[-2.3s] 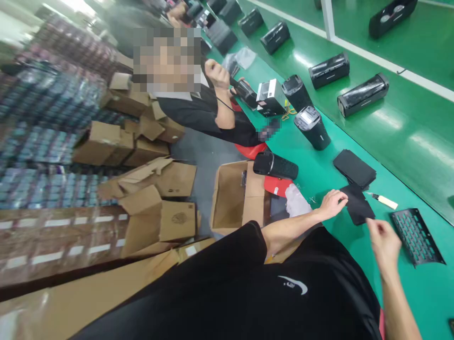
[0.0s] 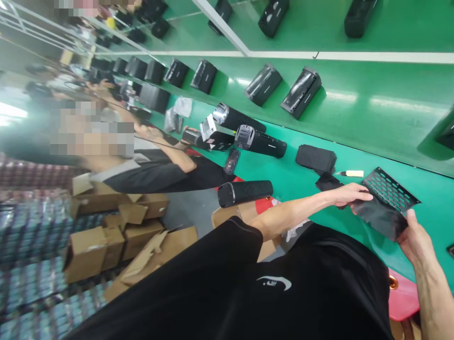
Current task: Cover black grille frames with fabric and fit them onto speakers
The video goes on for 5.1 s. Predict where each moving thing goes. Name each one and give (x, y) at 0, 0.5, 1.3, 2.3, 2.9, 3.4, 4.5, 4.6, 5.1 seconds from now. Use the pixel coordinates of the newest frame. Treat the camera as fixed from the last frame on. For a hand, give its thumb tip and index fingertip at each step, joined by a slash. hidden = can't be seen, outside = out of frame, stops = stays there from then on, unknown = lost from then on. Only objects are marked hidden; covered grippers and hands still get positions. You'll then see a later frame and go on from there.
black fabric piece: (379, 217) (406, 194) (384, 201) (387, 200) (389, 212) stops
black perforated grille frame: (392, 190) (392, 190) (392, 190) (391, 196) (386, 215) (381, 221) (381, 217) stops
left hand: (378, 200)/(368, 202) (386, 182)/(386, 184) (374, 186)/(364, 182) (380, 179)/(376, 175) (372, 190)/(371, 181) (369, 191)/(368, 185) (365, 194)/(368, 182) (365, 194)/(368, 182) (364, 198)/(369, 180)
right hand: (403, 210)/(391, 217) (424, 207)/(424, 202) (399, 214)/(402, 218) (412, 204)/(418, 210) (421, 221)/(430, 224) (417, 219)/(428, 226) stops

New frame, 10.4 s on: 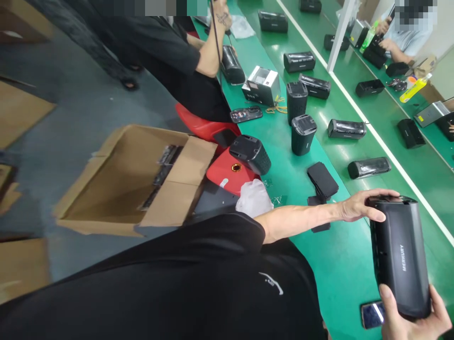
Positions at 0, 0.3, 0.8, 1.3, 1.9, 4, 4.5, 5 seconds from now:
black portable speaker: (399, 255) (391, 235) (365, 256) (344, 260) (343, 267) hidden (418, 244) (418, 244)
left hand: (387, 222)/(401, 197) (391, 272)/(419, 269) (363, 260)/(386, 229) (336, 245)/(344, 220) (334, 252)/(341, 220) (310, 201)/(308, 202) (302, 203)/(301, 204) (302, 201)/(301, 199)
right hand: (381, 314)/(419, 281) (401, 282)/(440, 269) (358, 274)/(391, 267) (339, 290)/(362, 280) (339, 295)/(360, 284) unknown

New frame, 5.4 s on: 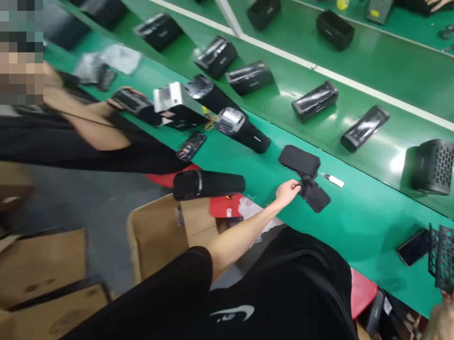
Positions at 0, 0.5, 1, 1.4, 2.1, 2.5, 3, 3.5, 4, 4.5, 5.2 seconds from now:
black fabric piece: (315, 195) (312, 195) (312, 202) (307, 202) (308, 191) (326, 216) (338, 230) (344, 228) (355, 231) (367, 232) (362, 234)
black fabric piece: hidden hidden hidden hidden (277, 182) (303, 197) stops
black perforated grille frame: (443, 257) (395, 196) (355, 226) (360, 227) stops
black perforated grille frame: (434, 251) (368, 190) stops
left hand: (297, 187)/(298, 187) (301, 185)/(301, 186) (312, 194)/(306, 194) (310, 192)/(303, 196) (272, 168)/(275, 176) (328, 193)/(325, 201) (336, 210)/(331, 203) (338, 213)/(337, 205) (347, 215)/(351, 213) (349, 228)/(351, 228) (348, 232)/(345, 230)
right hand: (451, 289)/outside (402, 212)/(408, 218) (358, 224)/(365, 228) (321, 195)/(326, 198) (325, 188)/(330, 193) (331, 220)/(331, 215) (346, 232)/(348, 227) (361, 238)/(364, 241) (370, 237)/(373, 241) (383, 248)/(383, 248) (377, 248)/(377, 252)

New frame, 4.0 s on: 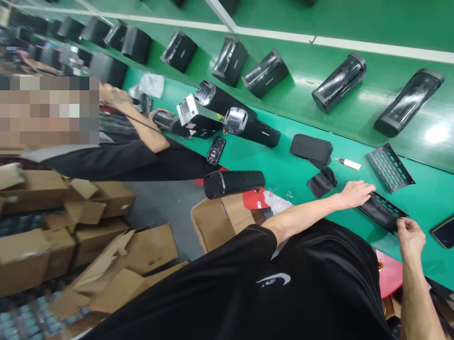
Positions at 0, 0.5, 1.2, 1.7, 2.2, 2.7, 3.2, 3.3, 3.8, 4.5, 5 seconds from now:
black fabric piece: (379, 212) (393, 213) (388, 215) (366, 223) (327, 207) (328, 207) (341, 205) (354, 208) (378, 211) (380, 214) (374, 214)
black perforated grille frame: (387, 208) (387, 208) (387, 208) (387, 208) (387, 208) (387, 208) (387, 208) (387, 208) (382, 209) (381, 213) (374, 214)
left hand: (370, 197)/(374, 195) (371, 210)/(373, 210) (371, 214)/(368, 212) (378, 221)/(393, 216) (341, 177)/(342, 176) (325, 203)/(323, 200) (337, 211)/(338, 205) (345, 207)/(344, 205) (370, 196)/(370, 188) (365, 191)/(365, 186) (362, 191)/(362, 188)
right hand: (398, 218)/(401, 221) (412, 229)/(414, 229) (405, 229)/(406, 233) (396, 227)/(412, 235) (345, 214)/(347, 214) (336, 206)/(337, 204) (352, 209)/(356, 211) (370, 214)/(376, 217) (395, 217)/(404, 222) (403, 219)/(409, 218) (397, 223)/(405, 220)

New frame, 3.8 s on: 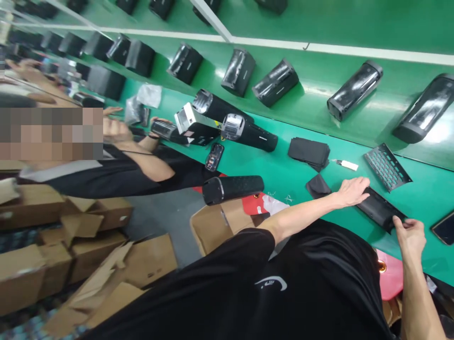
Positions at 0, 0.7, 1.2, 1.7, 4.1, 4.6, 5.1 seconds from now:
black portable speaker: (426, 109) (426, 109) (426, 109) (426, 109) (450, 112) (427, 139) (392, 178)
black fabric piece: (378, 210) (380, 212) (374, 213) (372, 214) (343, 166) (345, 160) hidden
black perforated grille frame: (382, 208) (380, 212) (373, 213) (371, 214) (340, 163) (342, 160) hidden
left hand: (369, 195)/(369, 187) (364, 191)/(364, 186) (361, 191)/(360, 188) (367, 197)/(357, 190) (339, 146)/(361, 163) (337, 140)/(369, 157) unknown
right hand: (396, 215)/(404, 220) (402, 217)/(409, 216) (397, 221)/(404, 217) (394, 219)/(400, 216) (439, 117)/(452, 122) unknown

